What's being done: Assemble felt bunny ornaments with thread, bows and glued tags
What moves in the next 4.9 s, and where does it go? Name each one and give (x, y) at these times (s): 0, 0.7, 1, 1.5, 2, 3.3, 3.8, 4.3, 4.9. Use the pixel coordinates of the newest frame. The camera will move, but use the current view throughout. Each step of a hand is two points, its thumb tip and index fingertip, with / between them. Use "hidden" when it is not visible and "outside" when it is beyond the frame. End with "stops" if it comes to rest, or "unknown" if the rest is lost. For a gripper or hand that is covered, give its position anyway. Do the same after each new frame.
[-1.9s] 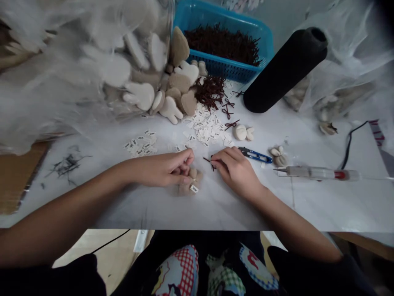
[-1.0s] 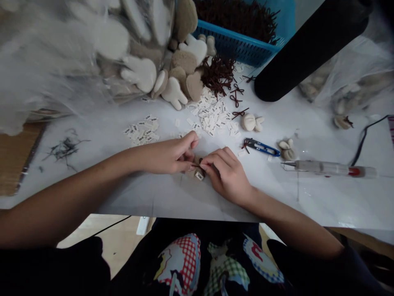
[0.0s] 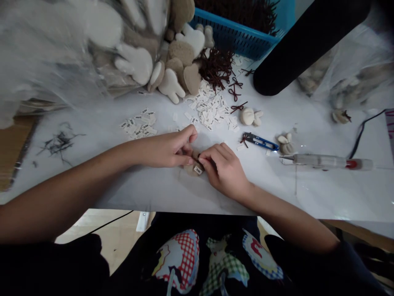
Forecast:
felt bunny ornament: (195, 162) (206, 147) (247, 159) (280, 211) (275, 208) (274, 205) (265, 200) (259, 201) (263, 205)
brown ribbon bow: (196, 160) (208, 145) (255, 163) (295, 222) (290, 216) (289, 212) (278, 204) (271, 209) (276, 211)
left hand: (193, 164)/(190, 147) (203, 147)/(191, 126) (238, 165)/(208, 145) (261, 218)/(268, 197) (253, 203)/(267, 209) (272, 188)/(261, 172) (255, 197)/(261, 193) (252, 203)/(260, 203) (258, 205)/(259, 203)
right hand: (202, 158)/(201, 164) (219, 147)/(222, 130) (237, 193)/(241, 148) (264, 214)/(257, 211) (266, 213)/(259, 213) (269, 215)/(255, 206) (262, 204)/(245, 198) (254, 205)/(238, 193) (262, 210)/(242, 198)

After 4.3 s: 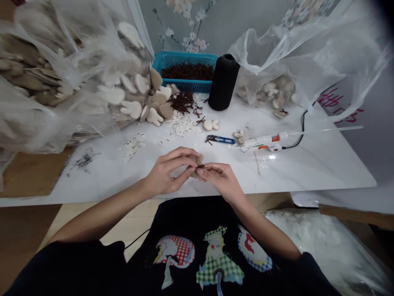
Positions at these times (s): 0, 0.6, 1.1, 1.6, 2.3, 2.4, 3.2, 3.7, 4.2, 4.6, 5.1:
felt bunny ornament: (197, 167) (199, 167) (201, 167) (199, 166) (200, 165) (200, 162) (239, 122) (236, 109) stops
brown ribbon bow: (199, 167) (201, 167) (203, 166) (203, 166) (203, 165) (203, 163) (241, 120) (237, 107) stops
felt bunny ornament: (211, 125) (211, 125) (211, 125) (211, 125) (211, 125) (211, 125) (211, 125) (211, 125) (211, 125) (209, 120) (206, 132)
white hot glue gun: (265, 141) (265, 141) (265, 141) (265, 141) (265, 141) (265, 141) (265, 141) (265, 141) (265, 141) (265, 141) (262, 134)
left hand: (195, 170)/(199, 169) (198, 170)/(201, 170) (199, 168)/(200, 163) (203, 167)/(199, 152) (201, 164)/(197, 151) (203, 169)/(198, 152) (236, 127)/(236, 119) (189, 119)/(192, 120) (141, 117)/(151, 105) (204, 124)/(209, 125) (207, 136)/(202, 138)
right hand: (197, 171)/(195, 172) (199, 171)/(196, 173) (201, 171)/(199, 175) (200, 172)/(199, 176) (202, 170)/(200, 176) (203, 168)/(200, 174) (252, 170)/(248, 181) (233, 171)/(239, 190) (263, 163)/(261, 183) (280, 157)/(305, 146) (262, 150)/(267, 151)

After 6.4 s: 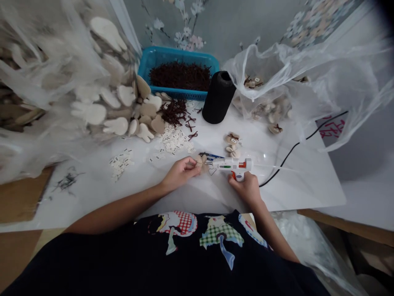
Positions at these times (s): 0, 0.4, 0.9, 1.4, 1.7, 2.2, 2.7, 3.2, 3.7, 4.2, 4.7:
felt bunny ornament: (201, 163) (201, 164) (199, 161) (200, 162) (199, 162) (194, 158) (187, 150) (164, 173) (121, 143) (131, 145) (142, 149)
white hot glue gun: (235, 166) (235, 166) (239, 168) (237, 169) (238, 169) (248, 167) (271, 159) stops
left hand: (204, 169)/(196, 168) (204, 169)/(197, 168) (201, 164)/(193, 164) (203, 165)/(194, 165) (202, 165)/(194, 165) (194, 161)/(187, 160) (185, 152)/(181, 154) (163, 176)/(156, 175) (117, 148)/(113, 149) (130, 150)/(127, 150) (140, 151)/(136, 151)
right hand: (230, 175)/(241, 182) (230, 175)/(241, 182) (232, 177)/(242, 185) (232, 178)/(242, 185) (232, 178)/(243, 186) (240, 174)/(251, 185) (263, 162)/(273, 169) (242, 178)/(246, 176) (176, 154)/(180, 152) (178, 154)/(174, 152) (181, 151)/(180, 151)

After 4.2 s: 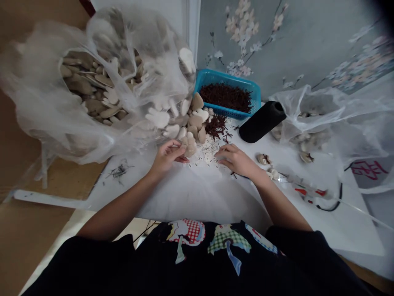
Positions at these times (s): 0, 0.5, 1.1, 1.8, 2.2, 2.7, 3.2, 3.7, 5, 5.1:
felt bunny ornament: (189, 145) (194, 150) (206, 160) (211, 171) (213, 172) (218, 168) (252, 175) (256, 178) (225, 168) (226, 168)
small white tag: hidden hidden hidden (219, 177) (216, 177) (220, 175) (256, 182) (259, 185) (224, 176) (223, 177)
brown ribbon bow: (229, 138) (229, 138) (229, 138) (229, 138) (229, 138) hidden hidden hidden (235, 144) (239, 155)
left hand: (188, 149)/(181, 149) (193, 152)/(186, 150) (206, 163)/(198, 161) (214, 175)/(207, 173) (215, 175)/(208, 173) (220, 174)/(211, 171) (258, 181)/(242, 175) (264, 186)/(247, 179) (225, 171)/(219, 168) (225, 172)/(221, 169)
right hand: (219, 160)/(214, 158) (221, 158)/(219, 158) (226, 183)/(224, 183) (224, 175)/(219, 176) (218, 175)/(216, 176) (226, 174)/(229, 165) (265, 185)/(261, 173) (265, 186)/(264, 175) (237, 147)/(234, 141) (242, 159)/(239, 154)

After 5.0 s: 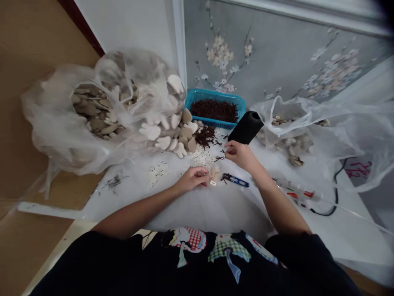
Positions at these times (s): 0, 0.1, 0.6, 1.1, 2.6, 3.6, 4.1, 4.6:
felt bunny ornament: (214, 175) (214, 176) (217, 184) (221, 182) (217, 190) (217, 190) (230, 184) (241, 167)
small white tag: (213, 183) (213, 184) (215, 190) (219, 190) (218, 195) (217, 195) (229, 192) hidden
brown ribbon bow: (224, 152) (227, 163) (234, 185) (235, 185) (223, 187) (222, 189) (232, 186) (248, 169)
left hand: (213, 179)/(209, 176) (213, 179)/(211, 176) (217, 185)/(218, 183) (219, 184)/(218, 180) (218, 189)/(217, 191) (219, 189)/(218, 191) (226, 187)/(222, 183) (235, 159)/(233, 154)
right hand: (226, 156)/(223, 150) (229, 166)/(228, 162) (239, 188)/(235, 186) (237, 188)/(233, 189) (226, 189)/(221, 190) (225, 190)/(221, 191) (241, 191)/(238, 178) (238, 177)/(237, 174)

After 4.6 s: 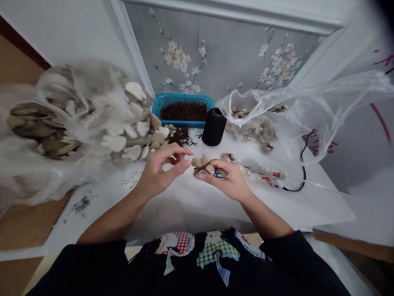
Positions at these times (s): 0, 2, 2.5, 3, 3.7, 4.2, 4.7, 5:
felt bunny ornament: (203, 167) (214, 156) (218, 166) (222, 163) (198, 156) (204, 185) (197, 190) (220, 193)
small white tag: hidden hidden hidden hidden (207, 161) (210, 188) (203, 194) (225, 199)
brown ribbon bow: (202, 169) hidden hidden hidden (198, 156) (204, 182) (198, 187) (221, 191)
right hand: (199, 177)/(201, 175) (229, 158)/(225, 155) (233, 162)/(230, 168) (239, 157)/(235, 164) (197, 169)/(203, 162) (209, 190)/(208, 183) (198, 202)/(200, 189) (223, 205)/(222, 196)

